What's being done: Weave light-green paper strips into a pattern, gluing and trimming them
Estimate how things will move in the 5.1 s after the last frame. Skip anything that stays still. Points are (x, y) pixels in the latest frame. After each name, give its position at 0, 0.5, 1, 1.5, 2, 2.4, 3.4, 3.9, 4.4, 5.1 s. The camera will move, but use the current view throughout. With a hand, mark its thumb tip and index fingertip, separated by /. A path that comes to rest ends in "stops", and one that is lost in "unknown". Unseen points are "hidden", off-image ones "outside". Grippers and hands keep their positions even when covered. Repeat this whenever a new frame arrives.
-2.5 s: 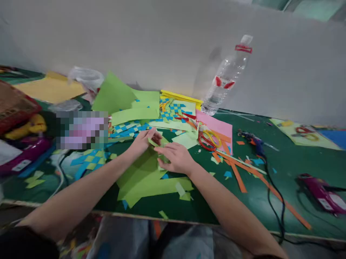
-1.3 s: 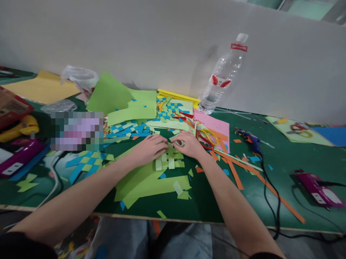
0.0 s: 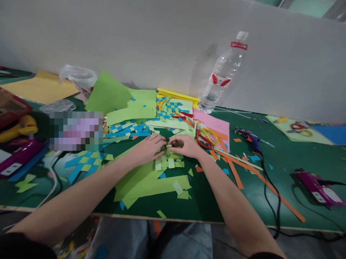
left hand: (165, 152)/(167, 146) (165, 152)/(167, 150) (165, 152)/(165, 152) (165, 152)/(162, 153) (165, 152)/(163, 153) (165, 152)/(163, 152) (162, 144)/(166, 142) (160, 142)/(159, 145) (159, 145)/(164, 144) (163, 150)/(165, 144)
right hand: (170, 149)/(169, 146) (172, 144)/(169, 142) (176, 144)/(173, 145) (176, 145)/(175, 145) (179, 154)/(178, 153) (180, 163)/(177, 162) (179, 138)/(178, 136) (171, 146)/(172, 142) (171, 146)/(171, 142) (172, 146)/(175, 146)

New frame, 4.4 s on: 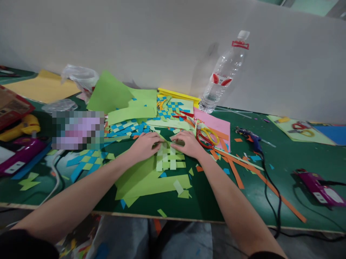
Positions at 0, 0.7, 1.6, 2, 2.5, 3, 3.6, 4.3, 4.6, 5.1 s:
woven light-green paper strip mat: (169, 155) (169, 156) (170, 156) (169, 156) (169, 156) (169, 155) (167, 146) (163, 141) (162, 139) (161, 138)
left hand: (160, 144)/(165, 143) (164, 149)/(165, 143) (164, 149)/(165, 146) (164, 149)/(166, 146) (164, 149)/(170, 143) (163, 143)/(168, 141) (159, 138)/(166, 136) (166, 141)/(165, 139) (162, 136)/(160, 138) (161, 135)/(159, 137)
right hand: (171, 145)/(172, 141) (173, 146)/(176, 146) (171, 150)/(175, 146) (172, 150)/(175, 146) (173, 150)/(175, 146) (172, 144)/(173, 140) (170, 144)/(173, 138) (165, 142)/(165, 141) (168, 140)/(168, 137) (170, 137)/(169, 137)

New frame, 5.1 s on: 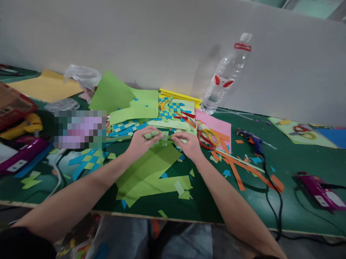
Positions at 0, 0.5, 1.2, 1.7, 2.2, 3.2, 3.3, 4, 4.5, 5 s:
woven light-green paper strip mat: (163, 139) (162, 139) (164, 138) (164, 139) (163, 140) (159, 138) (156, 136) (156, 132) (158, 132) (164, 132)
right hand: (172, 138)/(170, 138) (172, 139)/(170, 139) (173, 137)/(171, 135) (173, 138)/(169, 139) (172, 139)/(169, 140) (170, 140)/(168, 134) (172, 139)/(171, 128) (160, 151)/(161, 149) (165, 141)/(167, 149) (174, 134)/(174, 141)

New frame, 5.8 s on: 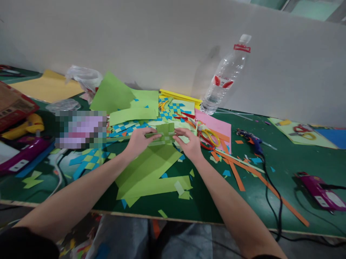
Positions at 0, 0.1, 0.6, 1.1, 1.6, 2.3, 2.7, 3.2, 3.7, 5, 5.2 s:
woven light-green paper strip mat: (163, 134) (162, 133) (164, 135) (164, 134) (166, 135) (163, 140) (162, 141) (162, 141) (161, 141) (165, 132) (165, 132)
left hand: (161, 137)/(158, 135) (160, 136)/(157, 134) (163, 138)/(160, 136) (161, 139)/(158, 136) (163, 140)/(160, 137) (165, 140)/(164, 136) (165, 139)/(163, 137) (165, 139)/(164, 139) (163, 137)/(162, 137) (159, 130)/(159, 130) (159, 130)/(158, 132)
right hand: (174, 137)/(174, 130) (176, 136)/(174, 128) (177, 137)/(172, 135) (176, 137)/(171, 135) (175, 136)/(180, 130) (169, 140)/(169, 140) (167, 142)/(167, 139) (165, 144)/(165, 143) (165, 144)/(164, 140) (174, 135)/(176, 143) (172, 136)/(175, 143)

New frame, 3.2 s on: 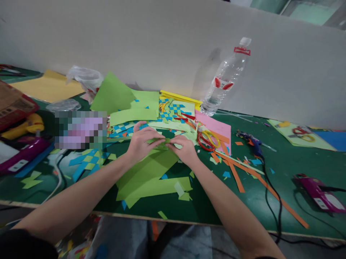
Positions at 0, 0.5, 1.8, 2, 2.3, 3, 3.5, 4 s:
woven light-green paper strip mat: (162, 142) (162, 142) (165, 133) (165, 133) (166, 141) (164, 145) stops
left hand: (166, 140)/(164, 140) (164, 138)/(163, 138) (160, 131)/(159, 131) (160, 131)/(158, 133) (163, 135)/(160, 135) (162, 136)/(156, 141) (161, 135)/(151, 140) (162, 133)/(158, 136)
right hand: (165, 145)/(165, 144) (165, 145)/(164, 141) (174, 136)/(176, 144) (172, 137)/(175, 144) (175, 135)/(175, 132) (174, 137)/(177, 143) (174, 137)/(177, 142) (171, 143)/(171, 139)

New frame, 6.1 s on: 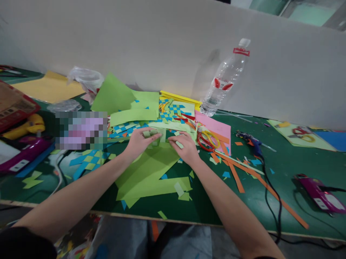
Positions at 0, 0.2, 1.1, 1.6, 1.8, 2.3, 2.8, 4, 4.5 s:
woven light-green paper strip mat: (161, 138) (162, 138) (162, 129) (163, 127) (164, 126) (164, 126) (162, 126) (159, 134) (158, 134)
left hand: (162, 135)/(160, 135) (162, 135)/(159, 135) (166, 142)/(163, 136) (165, 138)/(163, 134) (164, 136)/(163, 132) (163, 136)/(163, 134) (165, 140)/(160, 130) (161, 133)/(158, 130) (158, 130)/(156, 131)
right hand: (170, 142)/(166, 140) (167, 145)/(167, 137) (170, 141)/(174, 137) (172, 138)/(173, 142) (173, 138)/(172, 139) (174, 138)/(173, 136) (172, 139)/(172, 138) stops

